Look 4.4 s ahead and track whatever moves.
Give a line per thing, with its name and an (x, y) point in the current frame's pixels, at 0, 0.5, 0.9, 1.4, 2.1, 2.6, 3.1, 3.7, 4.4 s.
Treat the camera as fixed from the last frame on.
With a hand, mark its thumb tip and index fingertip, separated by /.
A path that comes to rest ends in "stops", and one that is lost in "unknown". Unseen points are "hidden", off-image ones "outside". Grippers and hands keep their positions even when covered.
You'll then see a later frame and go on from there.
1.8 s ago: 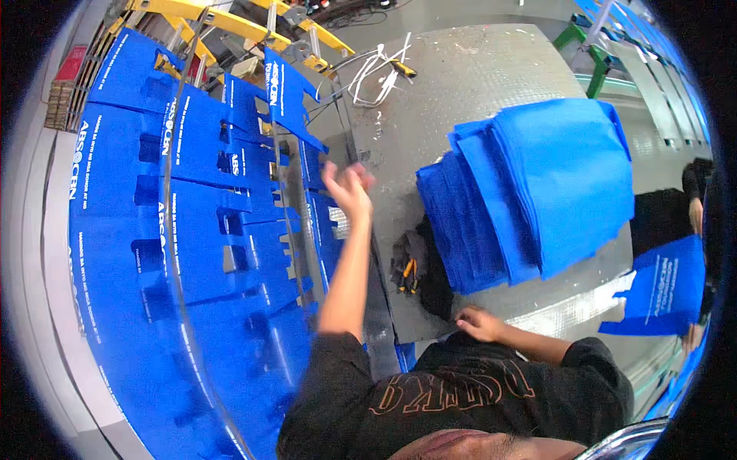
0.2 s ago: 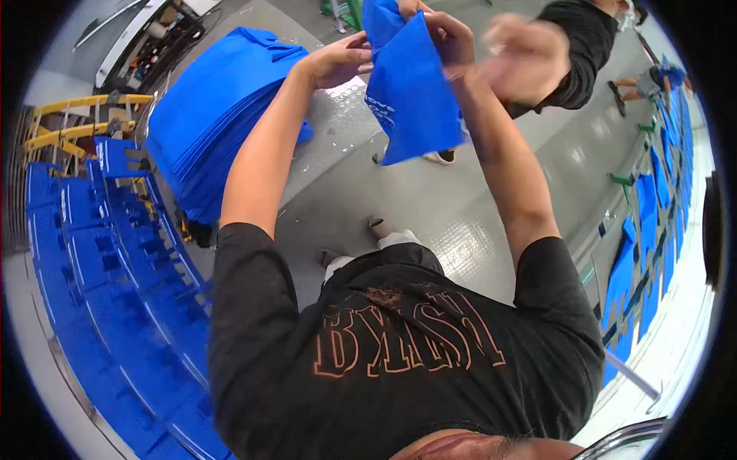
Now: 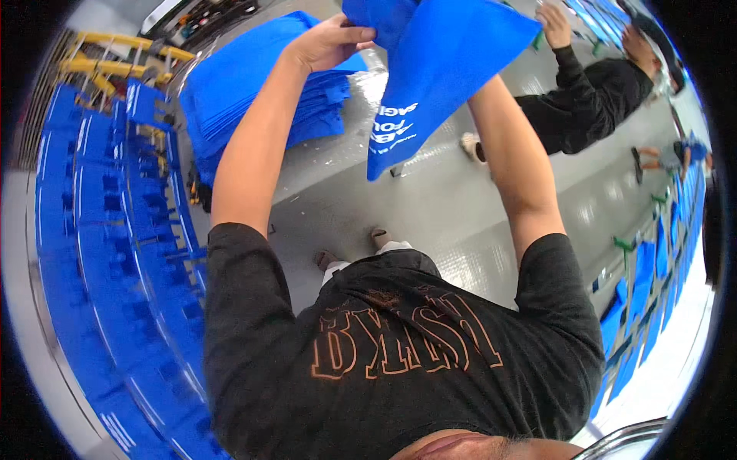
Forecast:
blue printed tote bag: (438, 69) (247, 108) (156, 226) (179, 241) (147, 226) (172, 220) (174, 221) (158, 226) (147, 162)
left hand: (368, 33)/(386, 19) (111, 95)/(116, 75) (68, 235)/(68, 214) (129, 264)/(132, 253) (152, 276)/(155, 281) (163, 286)/(164, 288) (205, 256)/(208, 263) (185, 279)/(189, 281) (167, 204)/(170, 206)
right hand: (448, 2)/outside (379, 91)/(329, 99) (251, 151)/(239, 161) (198, 138)/(196, 148) (144, 167)/(148, 172) (152, 179)/(152, 181) (178, 168)/(168, 159) (169, 182)/(170, 177) (257, 219)/(261, 219)

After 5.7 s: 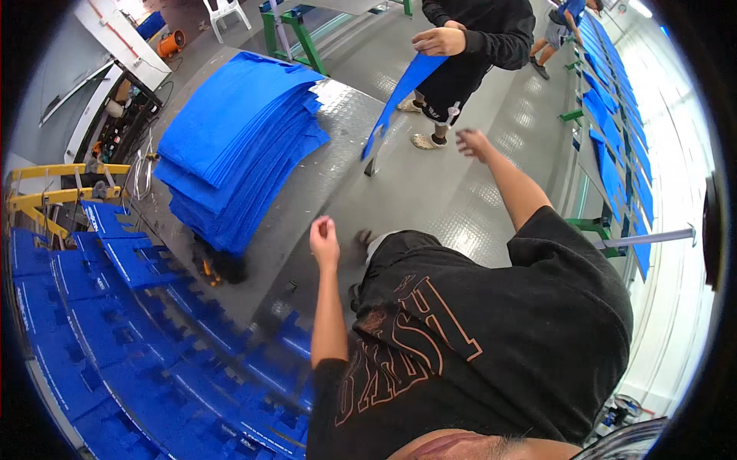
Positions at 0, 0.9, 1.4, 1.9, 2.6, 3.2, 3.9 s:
blue printed tote bag: (401, 92) (418, 111) (391, 116) (316, 221) (248, 342) (221, 359) (231, 355)
left hand: (330, 220)/(328, 218) (422, 88)/(433, 90) (363, 148)/(357, 135) (295, 353)/(278, 367) (251, 408)/(244, 408) (243, 399)/(245, 399) (296, 366)/(301, 368)
right hand: (458, 134)/(456, 136) (388, 155)/(379, 158) (484, 127)/(469, 102) (353, 72)/(335, 57) (143, 305)/(131, 298) (165, 335)/(162, 336) (217, 302)/(214, 301)

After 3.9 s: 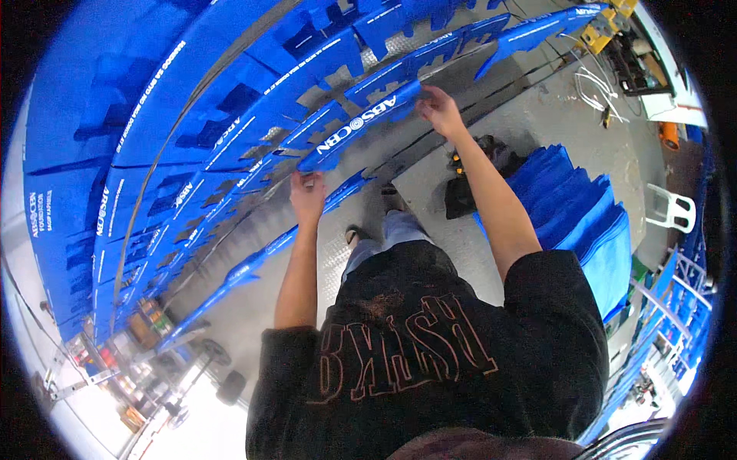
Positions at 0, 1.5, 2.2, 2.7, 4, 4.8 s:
blue printed tote bag: (363, 124) (442, 71) stops
blue printed tote bag: hidden hidden (508, 452) (508, 452) (506, 390) (365, 271)
left hand: (319, 173)/(314, 173) outside (358, 249)/(362, 245) (497, 340)/(499, 336) (489, 305)/(495, 308) (267, 209)/(254, 196)
right hand: (420, 102)/(420, 95) (439, 210)/(440, 211) (422, 327)/(416, 327) (488, 386)/(489, 395) (483, 373)/(490, 374) (473, 185)/(466, 173)

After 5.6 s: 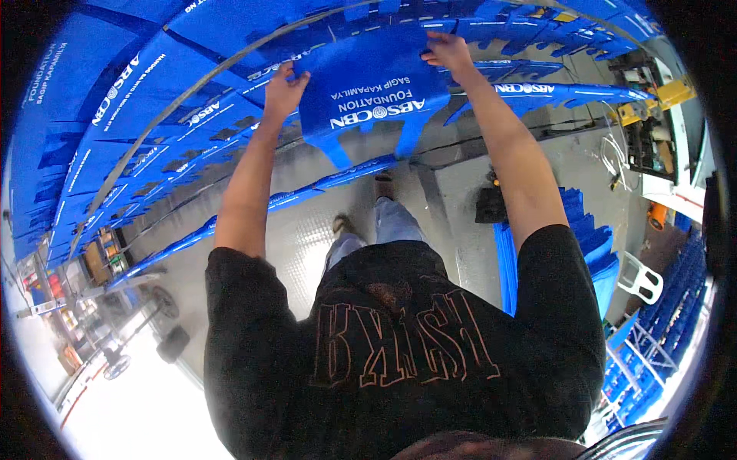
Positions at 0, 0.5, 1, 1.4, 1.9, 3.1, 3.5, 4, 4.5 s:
blue printed tote bag: (372, 94) (380, 126) (397, 120) (511, 356) stops
blue printed tote bag: hidden hidden hidden hidden hidden (477, 451) (477, 451) (477, 451) (471, 425)
left hand: (305, 73)/(295, 65) (323, 166)/(318, 167) (320, 140)/(315, 141) (329, 147)/(327, 142) (357, 191)/(358, 188) (422, 278)/(425, 277) (467, 350)/(469, 346) (489, 396)/(495, 396) (483, 390)/(485, 385)
right hand: (425, 41)/(426, 36) (448, 132)/(449, 117) (453, 103)/(451, 107) (465, 150)/(463, 151) (398, 307)/(393, 308) (378, 357)/(376, 353) (428, 408)/(428, 404) (439, 428)/(438, 429) (445, 416)/(441, 414)

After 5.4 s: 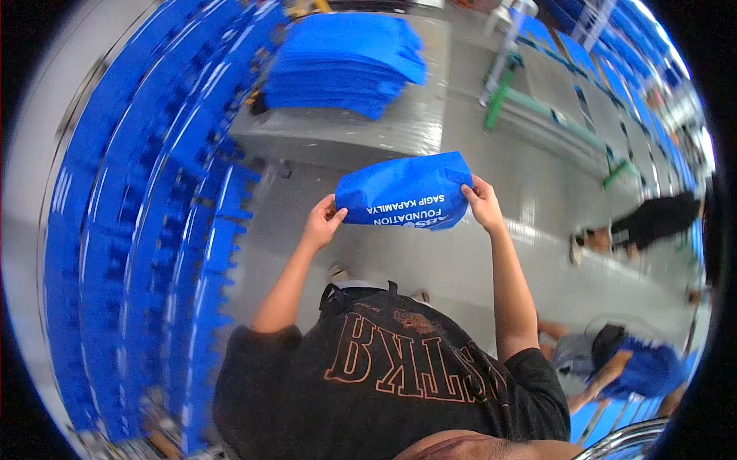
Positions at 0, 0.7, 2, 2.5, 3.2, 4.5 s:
blue printed tote bag: (403, 195) (296, 205) (261, 210) (269, 233) (263, 220) hidden
left hand: (346, 210)/(344, 199) (260, 229)/(239, 218) (233, 269)/(228, 274) (277, 288)/(272, 292) (263, 281)/(264, 282) (356, 259)/(357, 254)
right hand: (462, 184)/(456, 178) (326, 123)/(315, 116) (280, 154)/(279, 147) (309, 179)/(309, 176) (317, 159)/(322, 162) (450, 295)/(450, 298)

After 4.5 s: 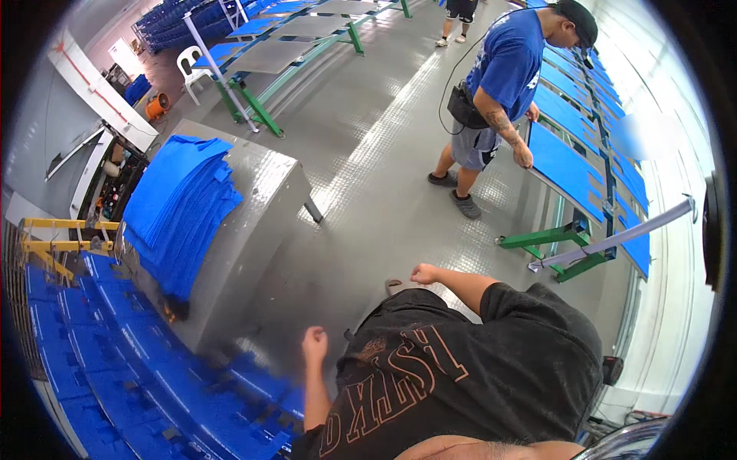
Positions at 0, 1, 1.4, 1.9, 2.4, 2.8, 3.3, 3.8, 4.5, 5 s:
blue printed tote bag: hidden outside outside outside (357, 7) (331, 19) (260, 53) (183, 85) (149, 136) (173, 161)
left hand: (324, 333)/(321, 329) (332, 200)/(328, 204) (327, 143)/(325, 147) (336, 60)/(334, 62) (328, 37)/(328, 39) (309, 63)/(312, 69) (271, 116)/(278, 122) (207, 187)/(216, 185) (168, 223)/(166, 226) (212, 232)/(217, 234)
right hand: (410, 278)/(413, 279) (424, 202)/(427, 207) (410, 105)/(409, 111) (420, 40)/(424, 42) (401, 34)/(401, 39) (388, 39)/(386, 42) (342, 42)/(339, 46) (234, 93)/(237, 96) (182, 130)/(181, 134) (223, 149)/(225, 154)

